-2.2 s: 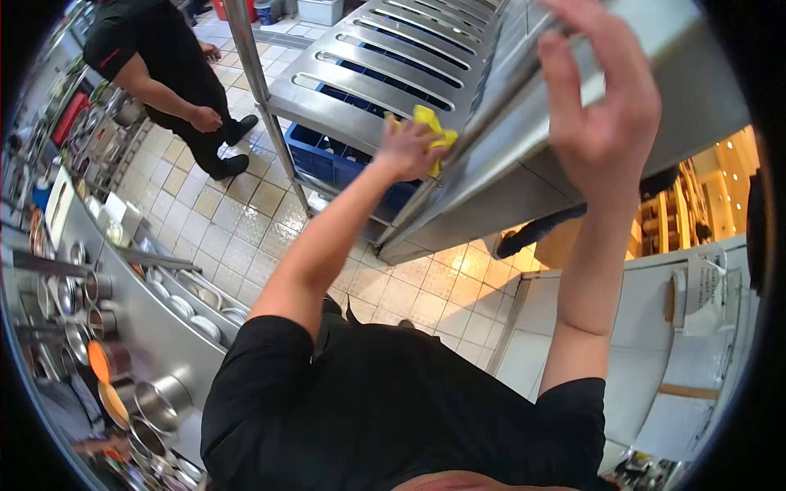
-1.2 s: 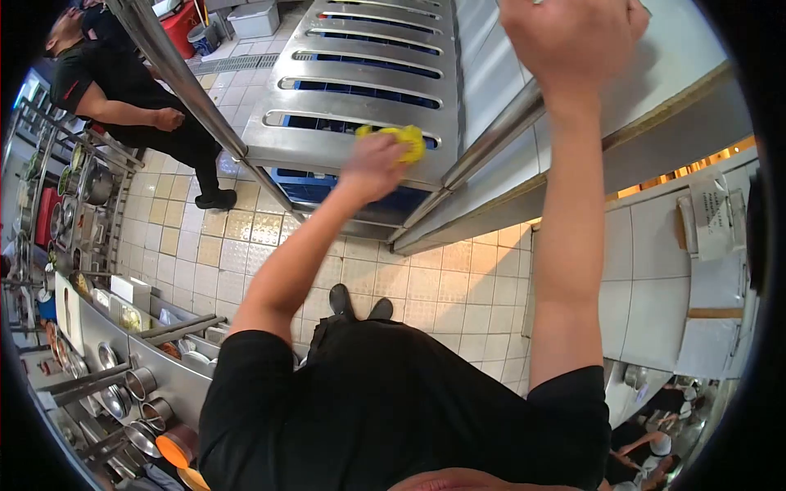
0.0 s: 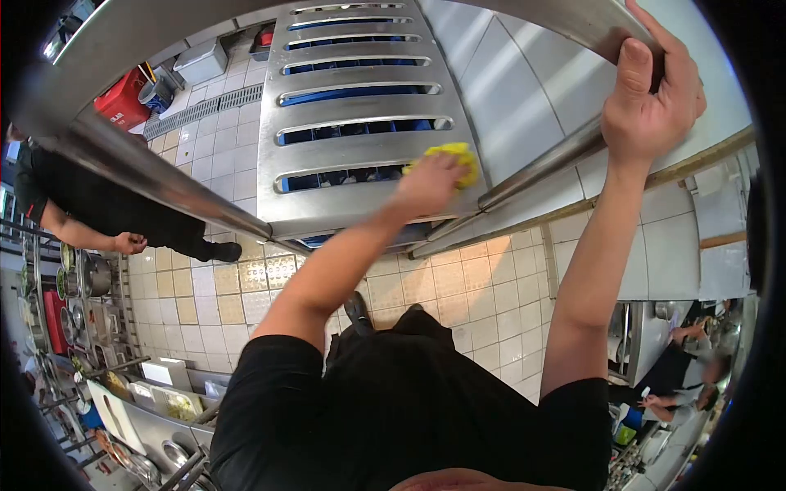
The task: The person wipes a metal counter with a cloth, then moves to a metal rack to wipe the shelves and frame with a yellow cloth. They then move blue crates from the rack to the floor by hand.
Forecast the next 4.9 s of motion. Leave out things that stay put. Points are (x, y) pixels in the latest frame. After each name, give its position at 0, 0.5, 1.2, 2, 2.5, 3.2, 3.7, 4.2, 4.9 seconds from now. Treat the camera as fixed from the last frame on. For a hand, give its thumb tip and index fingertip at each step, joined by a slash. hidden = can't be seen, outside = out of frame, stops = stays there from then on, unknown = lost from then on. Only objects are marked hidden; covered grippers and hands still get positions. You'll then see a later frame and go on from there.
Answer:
yellow cloth: (450, 163) (392, 140) (380, 145) (367, 215) (220, 310) (272, 184) (286, 42) (288, 50) hidden
left hand: (451, 187)/(467, 170) (423, 155)/(419, 134) (381, 152)/(381, 141) (365, 238)/(370, 221) (213, 305)/(218, 304) (267, 194)/(270, 182) (285, 44)/(287, 37) (288, 53)/(288, 45) (280, 130)/(272, 112)
right hand: (614, 51)/(633, 20) (624, 45)/(648, 41) (625, 63)/(638, 47) (662, 86)/(659, 51) (153, 235)/(193, 118) (165, 226)/(162, 209) (163, 229)/(161, 223) (151, 220)/(166, 209) (325, 369)/(485, 272)

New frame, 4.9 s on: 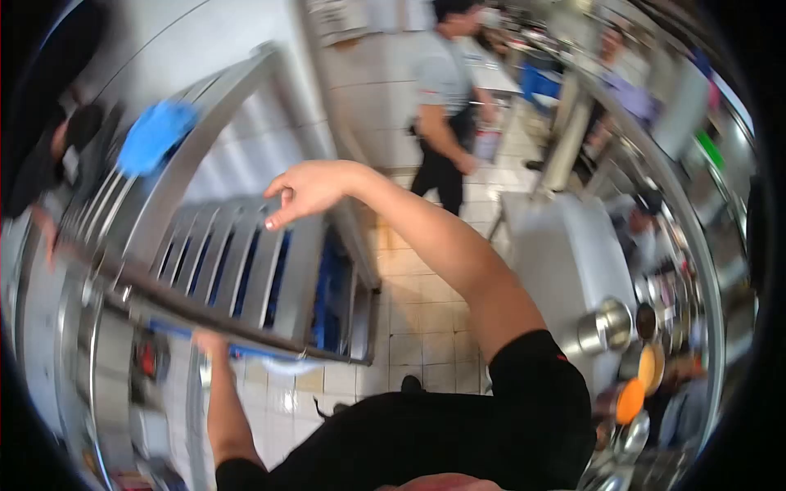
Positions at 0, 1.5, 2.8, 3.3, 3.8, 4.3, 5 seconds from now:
yellow cloth: hidden (121, 296) (139, 299) (161, 312) (143, 296) (164, 244) (172, 235)
left hand: (220, 321)/(208, 326) (124, 298)/(121, 293) (147, 297)/(148, 292) (170, 315)/(169, 311) (150, 298)/(147, 288) (174, 245)/(172, 235) (178, 236)/(180, 227)
right hand: (277, 231)/(271, 183) (218, 295)/(229, 303) (252, 317)/(270, 298) (247, 315)/(252, 318) (256, 311)/(263, 315) stops

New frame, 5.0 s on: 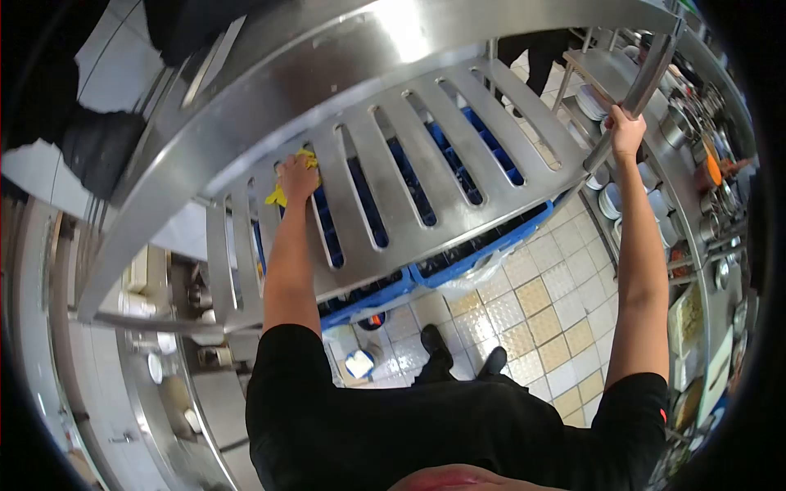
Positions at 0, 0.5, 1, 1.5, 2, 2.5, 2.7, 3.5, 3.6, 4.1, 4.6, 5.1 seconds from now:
yellow cloth: (295, 174) (320, 268) (355, 235) (327, 142) (365, 130) (404, 213) (411, 225) (389, 105) (379, 99) (406, 101) (465, 168) (528, 205)
left hand: (309, 169)/(305, 159) (334, 260)/(331, 251) (370, 209)/(351, 185) (335, 116)/(323, 114) (382, 126)/(368, 118) (411, 221)/(410, 212) (437, 233)/(436, 223) (408, 103)/(403, 92) (401, 89)/(392, 81) (438, 95)/(436, 87) (498, 162)/(495, 153) (558, 198)/(548, 174)

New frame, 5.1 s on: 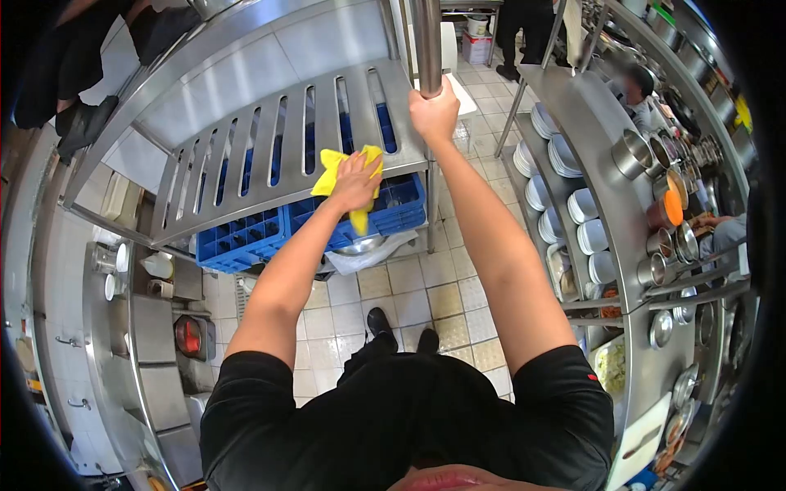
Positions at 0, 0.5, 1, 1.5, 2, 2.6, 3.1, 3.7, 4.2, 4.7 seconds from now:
yellow cloth: (346, 179) (363, 120) (350, 86) (330, 104) (333, 160) (292, 201) (221, 215) (219, 167) (228, 141) (209, 159)
left hand: (380, 177)/(379, 157) (379, 102)/(370, 91) (357, 72)/(351, 66) (335, 93)/(318, 85) (337, 149)/(324, 133) (282, 199)/(281, 182) (223, 203)/(202, 205) (224, 149)/(211, 143) (231, 115)/(229, 111) (202, 149)/(191, 155)

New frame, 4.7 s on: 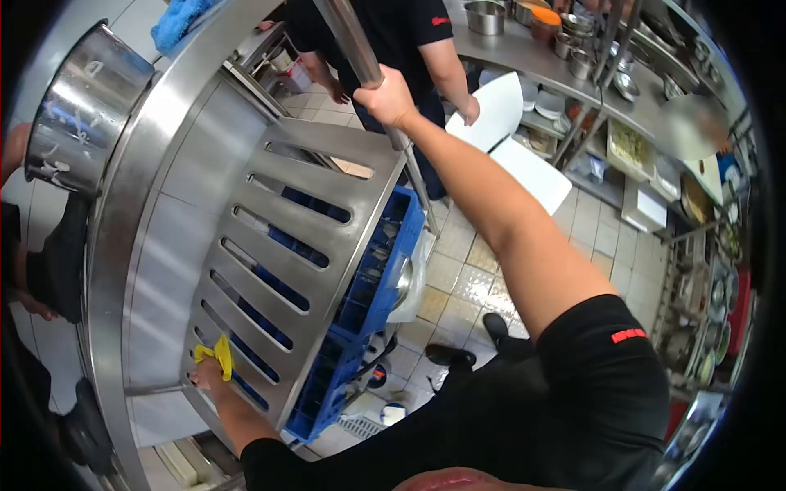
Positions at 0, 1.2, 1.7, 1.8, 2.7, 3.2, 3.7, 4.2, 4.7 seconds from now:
yellow cloth: (217, 356) (256, 407) (223, 361) (224, 345) (230, 386) (272, 445) (234, 443) (206, 398) (196, 385)
left hand: (202, 354)/(200, 369) (241, 399)/(235, 402) (209, 348)/(207, 349) (202, 329)/(199, 329) (221, 386)/(214, 396) (259, 444)/(255, 451) (222, 424)/(215, 443) (183, 377)/(183, 398) (184, 364)/(178, 369)
right hand: (358, 92)/(364, 84) (282, 339)/(282, 330) (271, 329)/(283, 326) (273, 327)/(285, 322) (280, 322)/(285, 315) (279, 326)/(287, 320) stops

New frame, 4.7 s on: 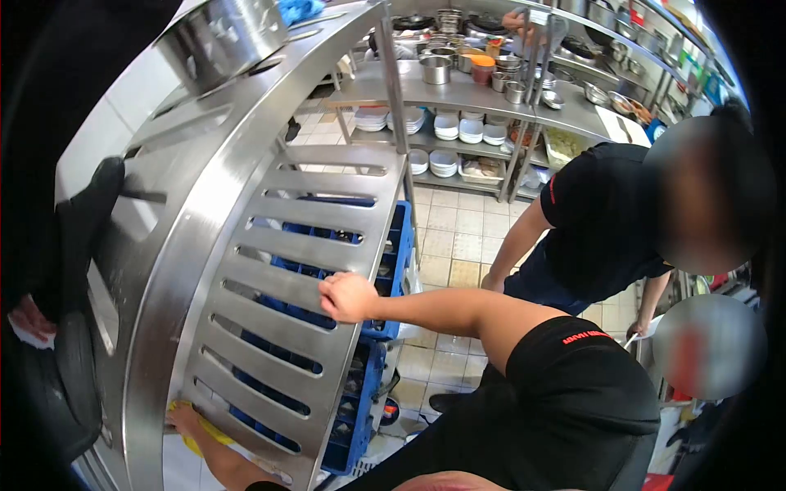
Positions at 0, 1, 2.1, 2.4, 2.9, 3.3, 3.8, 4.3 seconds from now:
yellow cloth: (199, 427) (295, 462) (290, 443) (287, 468) (270, 490) (247, 489) outside outside
left hand: (183, 401)/(175, 409) (276, 425)/(286, 440) (300, 440)/(293, 446) (292, 462)/(283, 467) (253, 475)/outside (235, 480)/(234, 488) outside outside
right hand: (326, 301)/(332, 294) (497, 280)/(500, 277) (354, 53)/(360, 57) (362, 50)/(362, 58) (366, 48)/(372, 58) stops

